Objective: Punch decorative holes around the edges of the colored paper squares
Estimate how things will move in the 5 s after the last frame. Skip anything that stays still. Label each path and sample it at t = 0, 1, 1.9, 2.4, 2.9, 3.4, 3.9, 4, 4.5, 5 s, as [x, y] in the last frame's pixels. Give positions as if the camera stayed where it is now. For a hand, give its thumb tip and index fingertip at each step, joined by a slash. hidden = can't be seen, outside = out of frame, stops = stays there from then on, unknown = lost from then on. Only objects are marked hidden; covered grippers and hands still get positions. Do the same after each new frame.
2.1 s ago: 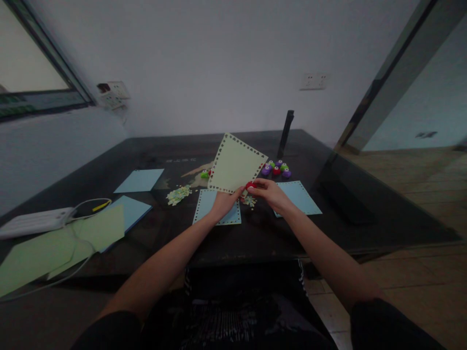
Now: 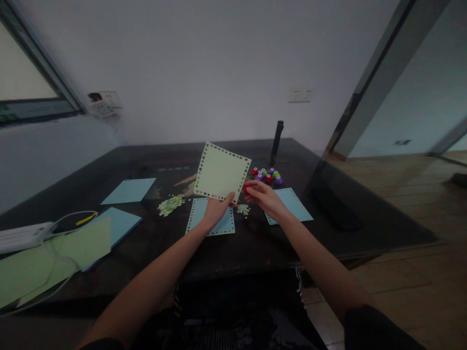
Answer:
green paper square with punched border: [221, 173] [224, 175] [225, 174] [229, 174] [233, 174] [232, 174] [237, 173] [236, 173] [239, 178] [244, 189]
red craft punch: [247, 189] [270, 176] [269, 179] stops
left hand: [234, 193]/[234, 188] [235, 195]/[234, 185] [235, 195]/[235, 190] [237, 197]/[236, 188] [237, 197]/[237, 186] [238, 197]/[239, 189] [237, 196]/[239, 197] [238, 196]/[238, 198] [214, 179]/[206, 177] [237, 196]/[236, 200]
right hand: [246, 190]/[245, 185] [267, 177]/[269, 175] [253, 181]/[254, 185] [244, 192]/[248, 193] [244, 194]/[248, 198] [244, 196]/[247, 198] [244, 198]/[245, 200] [244, 198]/[245, 200] [245, 193]/[247, 198] [241, 197]/[243, 199]

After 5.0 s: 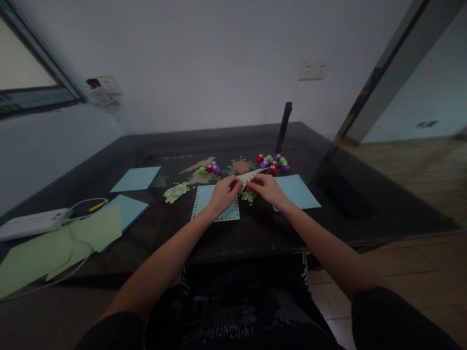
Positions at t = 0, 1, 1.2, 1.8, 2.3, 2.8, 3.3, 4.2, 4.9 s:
green paper square with punched border: [249, 176] [248, 175] [252, 173] [259, 165] [253, 169] [252, 170] [248, 173] [246, 170] [263, 170]
left hand: [241, 183]/[241, 188] [241, 185]/[241, 188] [240, 183]/[241, 186] [247, 192]/[247, 193] [247, 197]/[249, 193] [246, 194]/[248, 194] [230, 171]/[241, 178] [232, 176]/[231, 173] [244, 174]/[242, 167]
right hand: [245, 184]/[248, 187] [241, 182]/[246, 186] [242, 181]/[247, 185] [265, 164]/[264, 168] [257, 170]/[258, 174] [256, 171]/[258, 174] [253, 174]/[255, 177] [262, 172]/[263, 172] [283, 171]/[284, 174]

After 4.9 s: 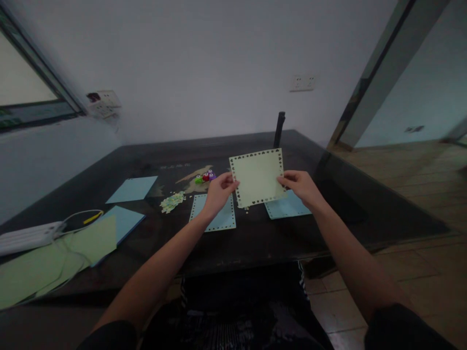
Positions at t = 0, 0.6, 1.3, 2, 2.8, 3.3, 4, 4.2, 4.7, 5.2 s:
green paper square with punched border: [258, 178] [293, 192] [287, 199] [286, 199] [281, 200] stops
blue paper square with punched border: [217, 213] [217, 213] [217, 213] [217, 213] [217, 213] [207, 213] [204, 209] [208, 201] [211, 195] [207, 192]
left hand: [239, 183]/[237, 176] [270, 190]/[268, 182] [264, 199]/[267, 197] [259, 192]/[261, 190] [209, 207]/[207, 191] [209, 207]/[207, 194] [201, 191]/[200, 183] [205, 197]/[210, 196] [209, 199]/[214, 194] [210, 200]/[216, 195]
right hand: [277, 178]/[278, 181] [306, 191]/[307, 185] [302, 197]/[300, 190] [301, 190]/[300, 188] [223, 205]/[227, 189] [224, 203]/[226, 192] [225, 188]/[227, 188] [230, 177]/[232, 177] [229, 178]/[229, 177] [227, 184]/[227, 184]

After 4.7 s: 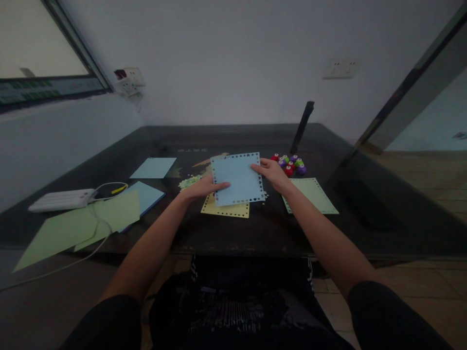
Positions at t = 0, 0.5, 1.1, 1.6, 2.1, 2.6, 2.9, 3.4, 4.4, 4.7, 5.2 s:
blue paper square with punched border: [238, 179] [236, 176] [233, 172] [203, 149] [198, 147] [204, 148] [231, 147] [244, 152] [248, 157] stops
purple craft punch: [230, 165] [230, 165] [230, 165] [230, 165] [228, 163] [241, 162] [265, 171] [266, 176] [265, 180] stops
left hand: [227, 185]/[232, 181] [229, 186]/[234, 182] [228, 187]/[229, 188] [215, 167]/[213, 166] [212, 165]/[211, 163] [220, 167]/[219, 165] [244, 172]/[242, 169] [249, 178]/[246, 180] [253, 182]/[250, 173] stops

